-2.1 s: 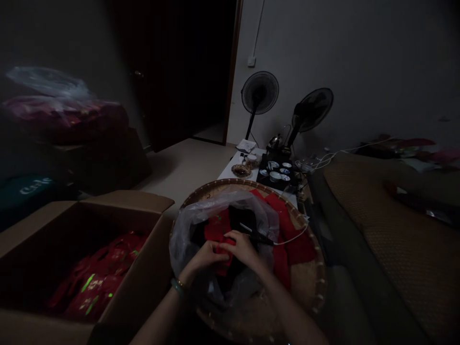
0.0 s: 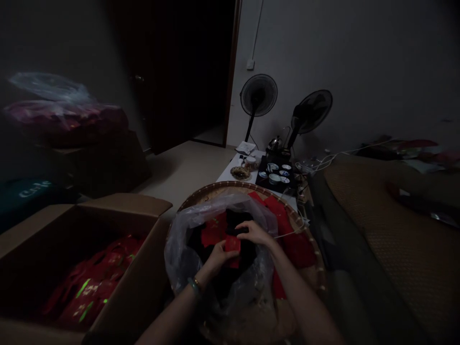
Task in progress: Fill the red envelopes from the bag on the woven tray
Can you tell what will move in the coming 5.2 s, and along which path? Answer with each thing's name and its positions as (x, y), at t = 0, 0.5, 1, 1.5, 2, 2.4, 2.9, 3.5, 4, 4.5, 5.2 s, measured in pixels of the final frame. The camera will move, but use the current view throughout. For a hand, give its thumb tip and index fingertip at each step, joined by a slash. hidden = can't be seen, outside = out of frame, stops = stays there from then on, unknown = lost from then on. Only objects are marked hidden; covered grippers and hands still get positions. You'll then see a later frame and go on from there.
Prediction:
red foil envelope: (232, 249) (233, 251) (233, 252) (233, 254) (231, 249) (228, 252) (225, 254) (209, 235) (215, 226) stops
red foil envelope: hidden hidden hidden hidden hidden hidden hidden hidden hidden (218, 249) (219, 259)
left hand: (240, 252)/(237, 244) (227, 239)/(235, 244) unknown
right hand: (238, 236)/(234, 229) (238, 235)/(235, 228) (238, 238)/(235, 231) (238, 240)/(235, 232) (248, 234)/(247, 224) (233, 236)/(233, 240) (232, 255)/(232, 250) (220, 243)/(217, 231) (219, 248)/(219, 248) (219, 254)/(222, 258) (222, 259)/(223, 263)

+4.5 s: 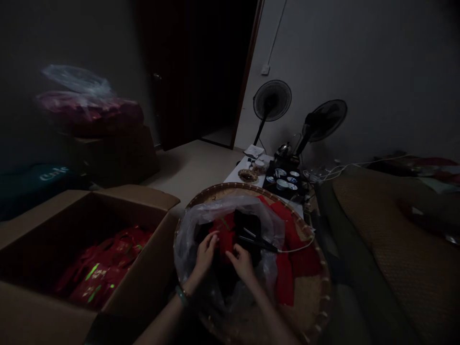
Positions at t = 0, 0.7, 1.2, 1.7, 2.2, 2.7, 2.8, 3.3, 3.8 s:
red foil envelope: (226, 246) (227, 256) (227, 254) (227, 253) (227, 253) (225, 256) (227, 255) (227, 259) (229, 265)
left hand: (218, 238)/(219, 232) (222, 245)/(228, 239) (224, 248)/(228, 240) (222, 248)/(226, 242) (226, 256)/(225, 257) (223, 258)/(226, 259) (224, 258)/(226, 260) (230, 270)/(228, 267) (226, 262)/(229, 256)
right hand: (226, 252)/(229, 256) (229, 257)/(230, 261) (230, 259)/(229, 263) (230, 260)/(228, 263) (231, 261)/(226, 260) (231, 264)/(226, 263) (230, 264)/(225, 255) (228, 273)/(222, 261) (236, 273)/(229, 269)

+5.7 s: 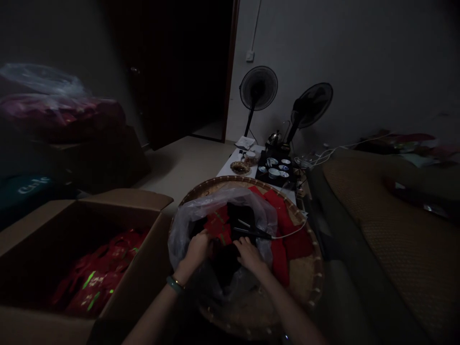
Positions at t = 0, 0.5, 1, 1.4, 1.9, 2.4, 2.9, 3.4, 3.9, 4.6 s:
left hand: (210, 243)/(215, 244) (208, 241)/(210, 243) (205, 243)/(211, 245) (208, 244)/(212, 244) (213, 249)/(220, 245) (215, 249)/(223, 244) (215, 249)/(221, 234) (212, 247)/(217, 229) (223, 252)/(219, 227) (226, 255)/(229, 243)
right hand: (242, 259)/(234, 245) (241, 254)/(236, 246) (243, 247)/(239, 242) (246, 238)/(237, 240) (228, 248)/(221, 235) (227, 251)/(219, 236) (223, 249)/(216, 241) (220, 263)/(218, 254) (229, 247)/(224, 252) (223, 254)/(221, 256)

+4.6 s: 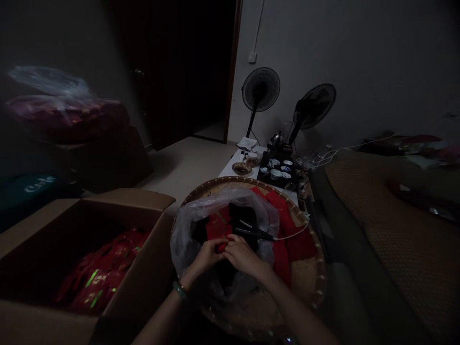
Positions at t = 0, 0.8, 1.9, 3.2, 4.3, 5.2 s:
red foil envelope: (221, 247) (225, 243) (228, 242) (228, 251) (228, 239) (242, 240)
left hand: (228, 255)/(231, 243) (230, 251)/(229, 250) (223, 236)/(222, 235) (233, 248)/(230, 250) (236, 247)/(233, 245) (251, 249)/(244, 246)
right hand: (225, 254)/(223, 256) (232, 237)/(227, 225) (231, 240)/(232, 233) (228, 238)/(229, 239) (250, 235)/(247, 221) (246, 237)/(243, 227)

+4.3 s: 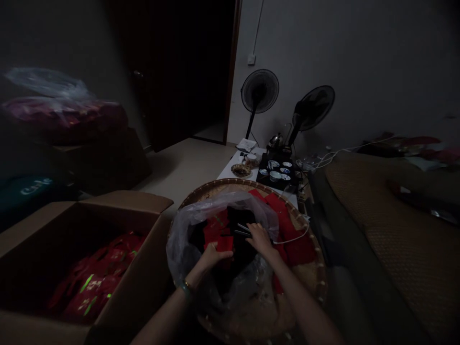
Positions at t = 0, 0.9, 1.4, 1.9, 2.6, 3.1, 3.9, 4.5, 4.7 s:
red foil envelope: (225, 245) (240, 246) (239, 251) (239, 255) (237, 256) (231, 250) (226, 260) (213, 239) (214, 227)
left hand: (234, 253)/(231, 250) (249, 254)/(242, 251) (246, 270)/(242, 265) (235, 243)/(235, 251) (233, 243)/(234, 251) (226, 242)/(226, 250) (225, 242)/(227, 245) (191, 232)/(192, 224) (209, 240)/(207, 232)
right hand: (248, 239)/(245, 225) (244, 242)/(241, 232) (243, 241)/(241, 231) (243, 244)/(239, 232) (242, 242)/(240, 234) (250, 230)/(250, 220) (228, 254)/(227, 251) (221, 252)/(223, 234) (220, 247)/(222, 242)

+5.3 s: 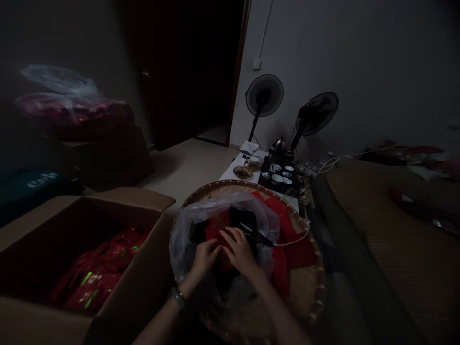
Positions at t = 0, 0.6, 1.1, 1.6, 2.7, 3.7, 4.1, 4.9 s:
left hand: (222, 247)/(223, 247) (226, 249)/(224, 248) (226, 252)/(225, 254) (224, 252)/(226, 252) (223, 246)/(225, 250) (223, 248)/(225, 251) (224, 250)/(227, 253) (217, 246)/(217, 254)
right hand: (227, 247)/(221, 231) (229, 247)/(223, 237) (228, 248)/(225, 236) (230, 250)/(224, 242) (232, 252)/(227, 255) (224, 258)/(226, 265) (225, 263)/(223, 268) (224, 260)/(219, 264)

